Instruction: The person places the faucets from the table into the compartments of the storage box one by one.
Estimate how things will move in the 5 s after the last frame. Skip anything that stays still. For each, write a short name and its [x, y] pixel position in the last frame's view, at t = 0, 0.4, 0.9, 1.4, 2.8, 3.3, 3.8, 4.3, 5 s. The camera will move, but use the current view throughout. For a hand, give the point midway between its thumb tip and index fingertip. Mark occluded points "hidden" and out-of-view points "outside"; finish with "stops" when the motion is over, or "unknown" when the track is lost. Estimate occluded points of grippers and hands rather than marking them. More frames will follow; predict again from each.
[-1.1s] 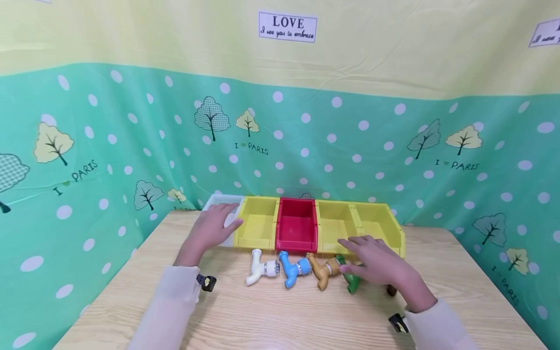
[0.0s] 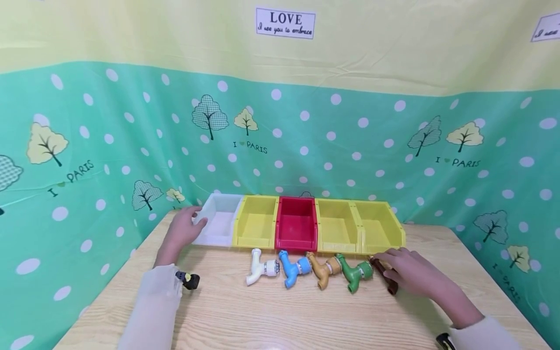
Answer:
dark brown faucet: [388, 275] [388, 275] [386, 274] [385, 275] [379, 237] [372, 227] [370, 228] stops
right hand: [377, 269] [385, 276] [390, 286] [386, 289] [381, 250] [373, 238] stops

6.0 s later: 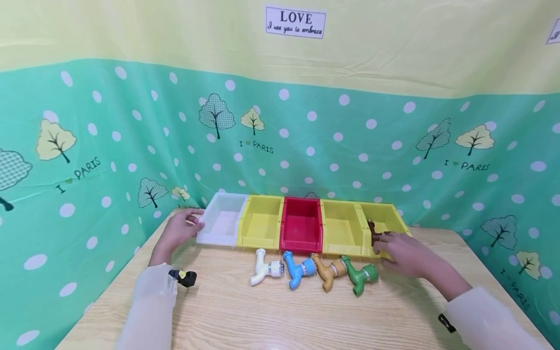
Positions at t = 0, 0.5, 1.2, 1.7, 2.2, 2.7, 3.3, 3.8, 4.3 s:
green faucet: [360, 276] [360, 276] [360, 276] [356, 276] [358, 277] [358, 271] [354, 247] [343, 232] [338, 224]
right hand: [378, 260] [369, 271] [356, 288] [353, 293] [359, 298] [361, 294] [353, 267] [341, 249] [332, 238]

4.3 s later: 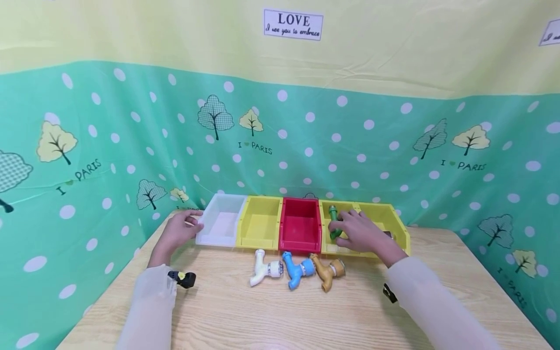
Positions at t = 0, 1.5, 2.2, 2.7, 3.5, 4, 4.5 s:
right hand: [331, 238] [329, 239] [329, 241] [331, 240] [333, 251] [330, 263] [325, 276]

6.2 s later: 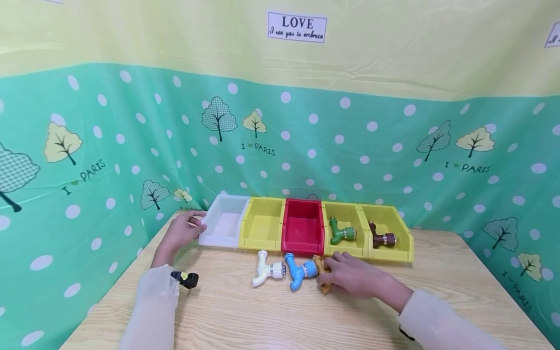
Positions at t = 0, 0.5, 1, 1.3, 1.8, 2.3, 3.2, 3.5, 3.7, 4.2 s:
tan faucet: [324, 274] [324, 276] [327, 277] [329, 279] [330, 273] [324, 253] [305, 224] [300, 220] stops
right hand: [321, 290] [323, 291] [329, 295] [332, 297] [332, 290] [324, 271] [302, 241] [295, 234] [292, 234] [290, 234]

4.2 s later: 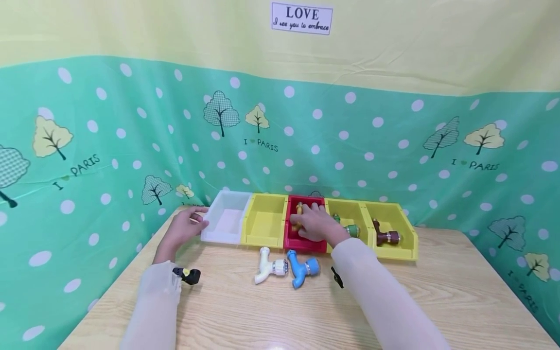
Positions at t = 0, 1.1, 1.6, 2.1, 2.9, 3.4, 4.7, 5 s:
tan faucet: [300, 218] [297, 229] [298, 230] [304, 229] stops
left hand: [202, 218] [202, 218] [202, 218] [202, 218] [203, 218] [202, 218] [211, 212] [235, 229]
right hand: [292, 231] [293, 236] [294, 233] [301, 229] [366, 220] [406, 221] [416, 238] [417, 238]

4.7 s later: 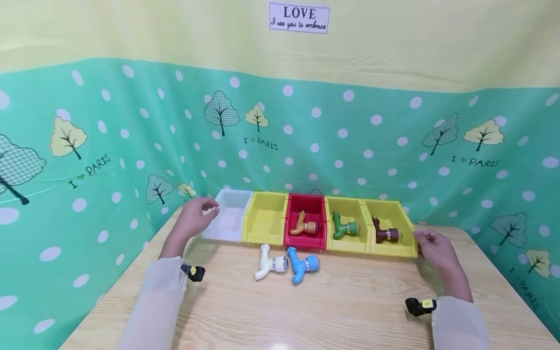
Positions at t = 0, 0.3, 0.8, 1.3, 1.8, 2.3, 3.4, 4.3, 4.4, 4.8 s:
white faucet: [270, 263] [270, 263] [270, 263] [270, 263] [277, 263] [279, 264] [273, 231] [272, 217] stops
left hand: [212, 210] [235, 226] [262, 269] [268, 277] [267, 280] [269, 282] [260, 245] [261, 228] [262, 228] [266, 225]

